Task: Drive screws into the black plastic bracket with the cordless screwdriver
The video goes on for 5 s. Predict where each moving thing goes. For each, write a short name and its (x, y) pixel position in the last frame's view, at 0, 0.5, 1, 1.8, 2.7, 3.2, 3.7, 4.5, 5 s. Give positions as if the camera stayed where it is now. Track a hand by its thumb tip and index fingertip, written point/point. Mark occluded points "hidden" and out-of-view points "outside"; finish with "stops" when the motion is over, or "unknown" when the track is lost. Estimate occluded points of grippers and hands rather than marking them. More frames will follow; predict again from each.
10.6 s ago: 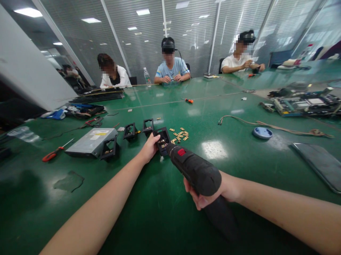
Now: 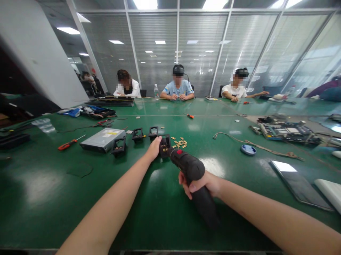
left hand: (162, 135)/(165, 141) (165, 142)/(165, 140) (169, 151)/(165, 141) (169, 149)/(164, 141) (168, 153)/(164, 141) stops

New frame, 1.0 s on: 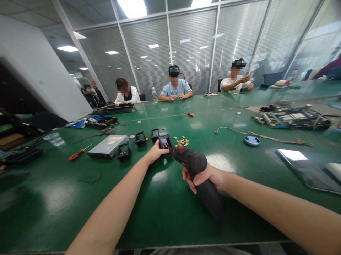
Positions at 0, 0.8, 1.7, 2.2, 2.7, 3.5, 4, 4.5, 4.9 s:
right hand: (196, 184)/(185, 179) (197, 183)/(187, 178) (197, 190)/(187, 181) (197, 192)/(187, 182) (197, 184)/(188, 179) (195, 188)/(182, 177) (195, 190)/(183, 180) (197, 190)/(186, 181) (198, 188)/(187, 180)

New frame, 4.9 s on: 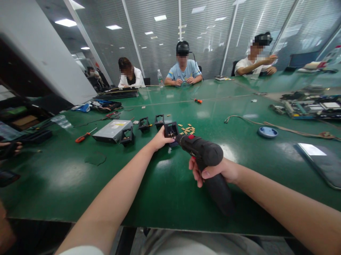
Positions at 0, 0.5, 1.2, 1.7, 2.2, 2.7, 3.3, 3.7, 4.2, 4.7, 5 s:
black cordless screwdriver: (208, 158) (215, 145) (214, 146) (211, 150) stops
right hand: (203, 179)/(192, 170) (211, 161)/(201, 150) (207, 164)/(201, 153) (202, 166)/(202, 157) (201, 165)/(201, 157) (201, 165)/(196, 154) (202, 165)/(199, 155) stops

